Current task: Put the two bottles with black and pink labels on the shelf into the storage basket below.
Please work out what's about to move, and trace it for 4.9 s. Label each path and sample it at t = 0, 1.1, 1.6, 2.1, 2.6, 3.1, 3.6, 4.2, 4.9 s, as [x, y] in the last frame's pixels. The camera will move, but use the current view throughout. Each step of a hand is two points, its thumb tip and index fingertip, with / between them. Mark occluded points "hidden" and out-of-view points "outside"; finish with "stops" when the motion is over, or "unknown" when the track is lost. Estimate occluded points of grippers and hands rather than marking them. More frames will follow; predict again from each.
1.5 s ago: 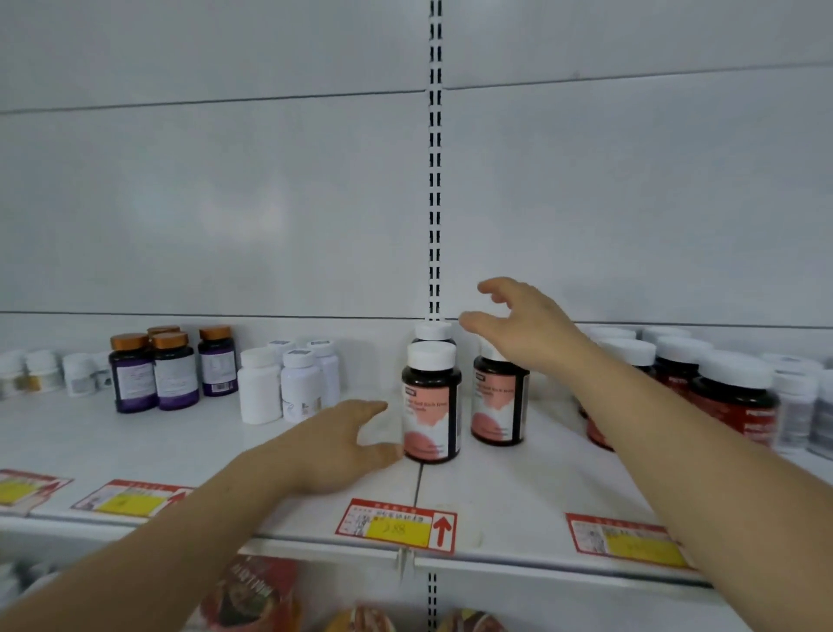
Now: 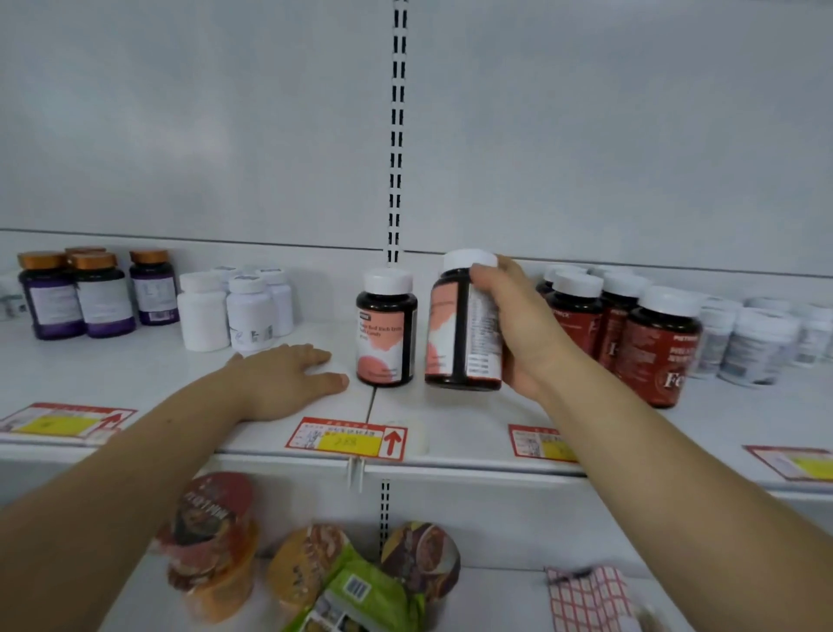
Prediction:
black bottle with pink label: [465, 321] [476, 313] [478, 304] [457, 340] [430, 319] [422, 313] [418, 302] stops
black bottle with pink label: [385, 328] [385, 328] [385, 328] [385, 328] [376, 308] [376, 298] [376, 288] stops
white bottle with blue picture label: [202, 311] [202, 311] [202, 311] [202, 311] [202, 311] [202, 311] [202, 311] [211, 310] [146, 277]
white bottle with blue stripe: [250, 314] [250, 314] [250, 314] [250, 314] [250, 314] [250, 314] [250, 314] [246, 312] [216, 279]
left hand: [347, 374]/[331, 349] [346, 373]/[330, 349] [344, 373]/[330, 351] [350, 357]/[338, 321] [388, 337]/[366, 284] [382, 327]/[357, 286] [228, 360]/[230, 313] [214, 330]/[203, 276] [138, 286]/[154, 246]
right hand: [460, 272]/[458, 265] [469, 284]/[468, 258] [490, 256]/[474, 262] [437, 326]/[464, 262] [411, 320]/[439, 257] [396, 301]/[425, 242] [261, 294]/[287, 247] [236, 302]/[255, 277] [212, 245]/[200, 234]

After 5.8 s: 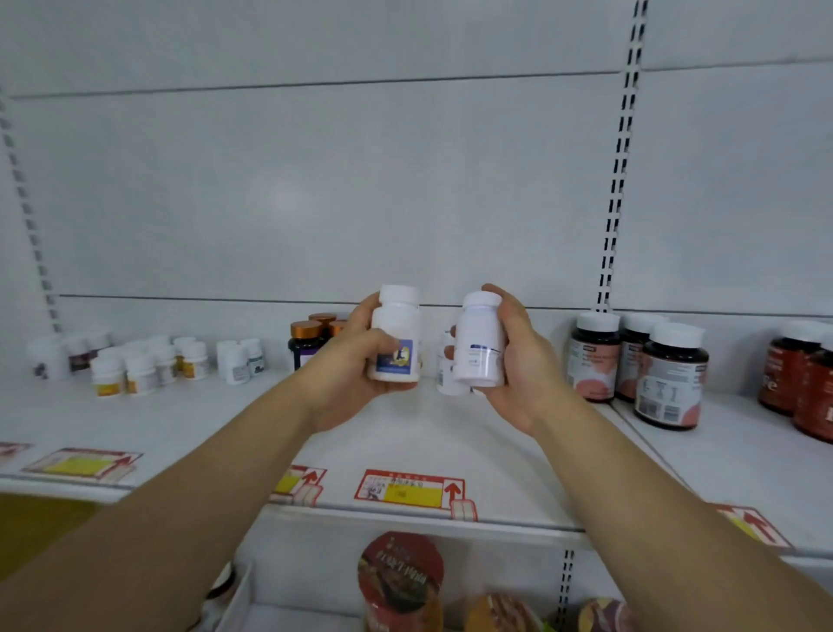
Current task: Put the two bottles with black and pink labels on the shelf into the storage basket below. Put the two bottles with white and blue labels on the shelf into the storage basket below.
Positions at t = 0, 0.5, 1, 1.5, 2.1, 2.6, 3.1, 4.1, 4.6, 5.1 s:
white bottle with blue picture label: [396, 334] [214, 455] outside outside [153, 607] outside outside hidden hidden hidden
white bottle with blue stripe: [479, 339] [298, 417] outside [123, 610] [191, 609] outside outside hidden hidden hidden
white bottle with blue stripe: [450, 365] [450, 365] [450, 365] [450, 365] [450, 365] [450, 365] [450, 365] [450, 365] [450, 365] [488, 364]
left hand: [411, 350]/[405, 292] [202, 492]/[228, 409] outside outside/[51, 607] [147, 617]/[168, 565] outside/[167, 589] outside/[120, 626] outside/[518, 583] [447, 428]/[447, 389] [470, 383]/[444, 337]
right hand: [493, 294]/[475, 284] [300, 361]/[282, 344] outside [117, 591]/[139, 569] [190, 611]/[214, 576] outside/[220, 591] [158, 620]/[206, 571] [578, 584]/[615, 503] [504, 398]/[525, 367] [484, 344]/[493, 331]

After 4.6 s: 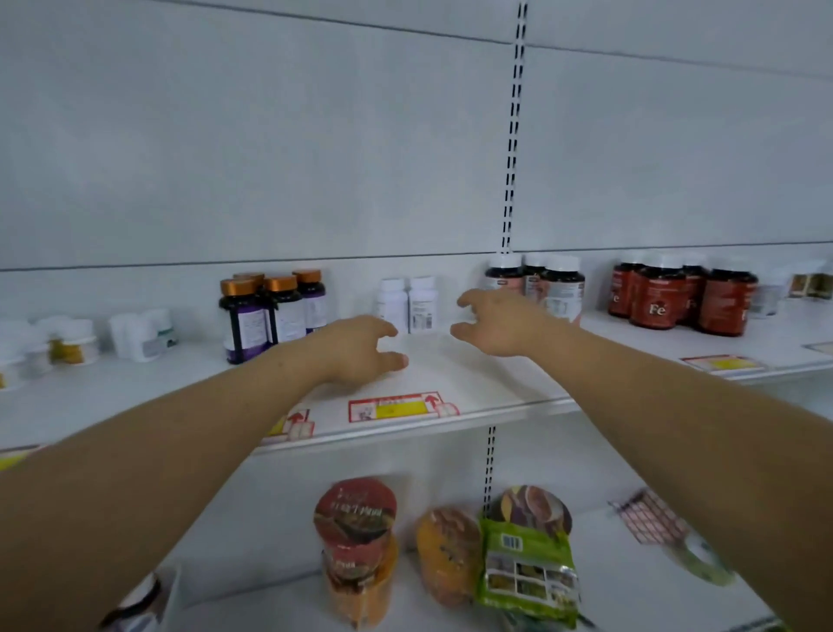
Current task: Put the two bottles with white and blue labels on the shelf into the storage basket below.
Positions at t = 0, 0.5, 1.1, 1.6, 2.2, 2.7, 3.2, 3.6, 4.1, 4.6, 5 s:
white bottle with blue stripe: [393, 305] [396, 306] [394, 292] [398, 289] [388, 288] [394, 292] [392, 296] [383, 310] [384, 306] stops
white bottle with blue stripe: [422, 304] [424, 303] [442, 281] [446, 287] [446, 287] [443, 280] [442, 283] [433, 293] [413, 300] stops
left hand: [411, 355]/[399, 326] [413, 322]/[380, 286] [404, 304]/[403, 282] [415, 301]/[404, 278] [408, 290]/[390, 270] [403, 296]/[389, 268] [393, 290]/[380, 270] [390, 311]/[375, 292] [390, 309]/[373, 291] [343, 333]/[323, 301] [244, 336]/[199, 284]
right hand: [451, 324]/[460, 299] [420, 286]/[423, 275] [429, 255]/[428, 249] [442, 261]/[428, 268] [433, 267]/[432, 260] [435, 255]/[430, 254] [436, 267]/[436, 252] [425, 275]/[425, 259] [407, 291]/[408, 270] [338, 278]/[336, 247] [280, 289]/[275, 274]

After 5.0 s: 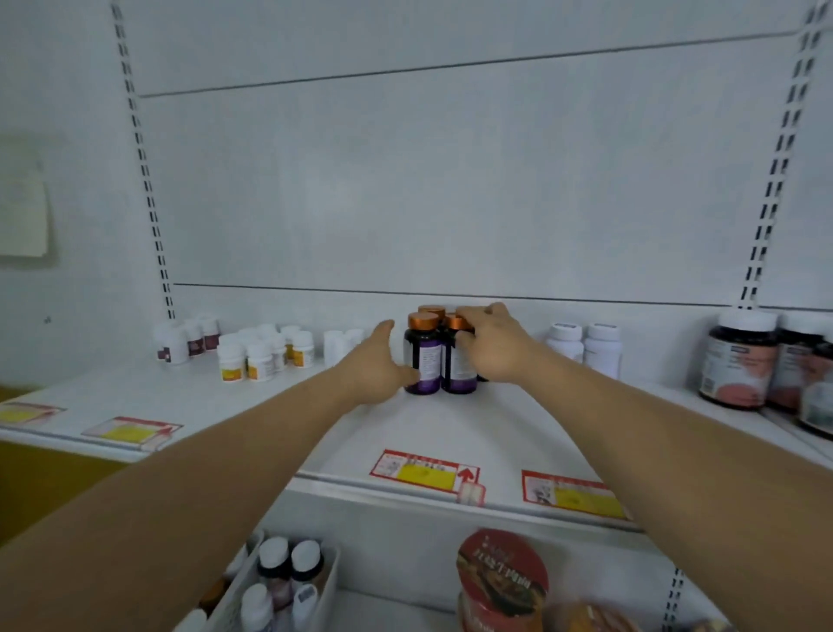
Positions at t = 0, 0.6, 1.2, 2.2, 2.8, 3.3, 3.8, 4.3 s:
purple bottle with orange cap: [422, 353] [414, 349] [419, 355] [416, 343] [368, 334] [101, 466] [61, 615] [211, 619]
purple bottle with orange cap: [459, 353] [465, 359] [485, 357] [477, 336] [461, 325] [188, 436] [124, 583] [257, 588]
left hand: [422, 371]/[391, 316] [435, 356]/[414, 327] [413, 336]/[443, 349] [410, 346]/[438, 339] [372, 341]/[384, 315] [105, 465]/[159, 414] [90, 597]/[101, 556] outside/[231, 594]
right hand: [459, 328]/[455, 311] [463, 318]/[463, 309] [481, 304]/[471, 313] [479, 309]/[461, 316] [453, 291]/[446, 290] [169, 400]/[174, 366] [125, 551]/[144, 524] [242, 586]/[263, 567]

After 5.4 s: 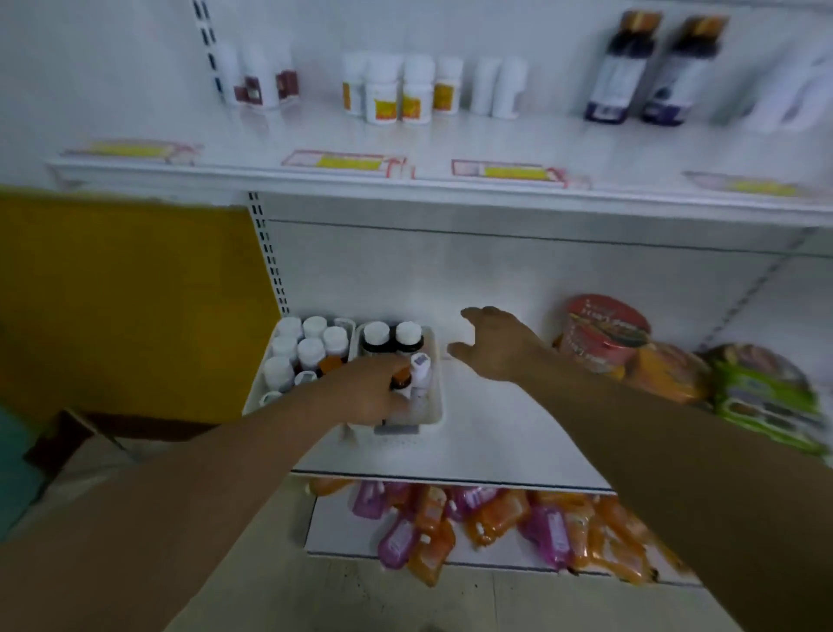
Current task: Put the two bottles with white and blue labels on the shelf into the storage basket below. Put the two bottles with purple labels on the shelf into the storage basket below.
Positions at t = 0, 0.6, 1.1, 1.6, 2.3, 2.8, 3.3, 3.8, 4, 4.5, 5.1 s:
purple bottle with orange cap: [621, 68] [621, 68] [621, 68] [622, 72] [674, 55] [702, 36] [711, 45] [713, 37] [737, 22] [706, 48] [685, 75]
purple bottle with orange cap: [683, 72] [683, 72] [683, 72] [705, 65] [759, 23] [778, 18] [820, 20] [812, 17] outside outside [789, 49]
left hand: [404, 395]/[402, 385] outside outside [651, 85]/[605, 13] [724, 16]/[709, 3] [738, 18]/[737, 5] [755, 16]/outside [739, 12]/outside [795, 3]/outside [727, 63]/outside [708, 15]/[703, 2]
right hand: [446, 344]/[465, 307] outside outside [703, 48]/[724, 3] outside outside outside outside outside [791, 20]/outside outside

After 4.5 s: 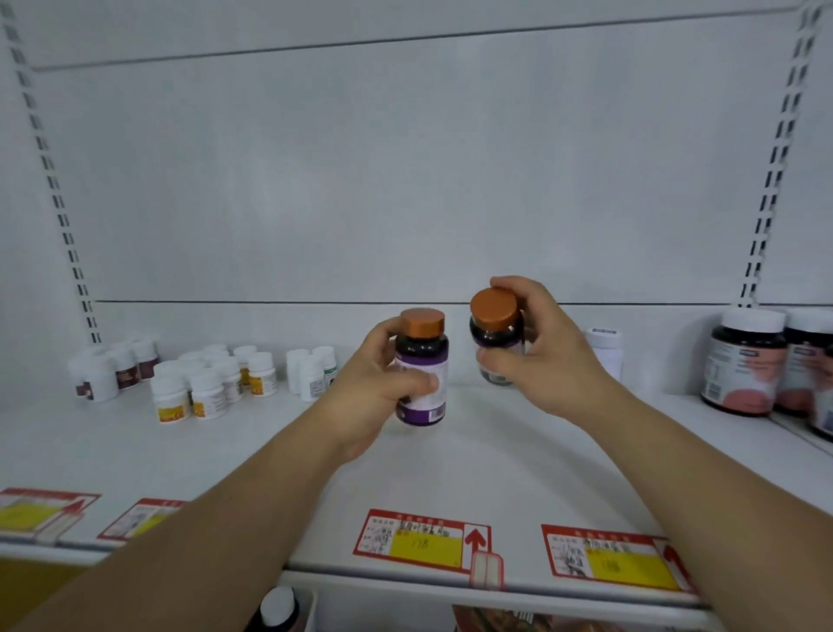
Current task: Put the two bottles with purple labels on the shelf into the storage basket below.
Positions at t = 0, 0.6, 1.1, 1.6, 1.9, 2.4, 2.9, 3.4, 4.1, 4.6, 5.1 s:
purple bottle with orange cap: [420, 367] [421, 382] [425, 377] [440, 363] stops
purple bottle with orange cap: [497, 336] [495, 365] [491, 357] [478, 359] stops
small white bottle with green label: [297, 370] [297, 370] [297, 370] [297, 370] [297, 370] [297, 370] [299, 371] [283, 336] [260, 365] stops
small white bottle with green label: [312, 378] [312, 378] [312, 378] [312, 378] [312, 378] [312, 378] [315, 379] [334, 337] [316, 350] [321, 346] [314, 351]
left hand: [434, 382]/[427, 323] [412, 344]/[421, 328] [434, 384]/[419, 330] [445, 372]/[437, 320] [426, 386]/[398, 340] [265, 410]/[271, 358] [279, 371]/[302, 338] [273, 321]/[289, 310] [249, 347]/[262, 335] stops
right hand: [476, 350]/[488, 284] [500, 317]/[488, 296] [479, 354]/[489, 302] [475, 369]/[489, 305] [469, 352]/[484, 293] [379, 345]/[396, 294] [300, 379]/[317, 351] [336, 323]/[320, 312] [307, 323]/[299, 317] [311, 323]/[304, 318] [291, 331]/[295, 323]

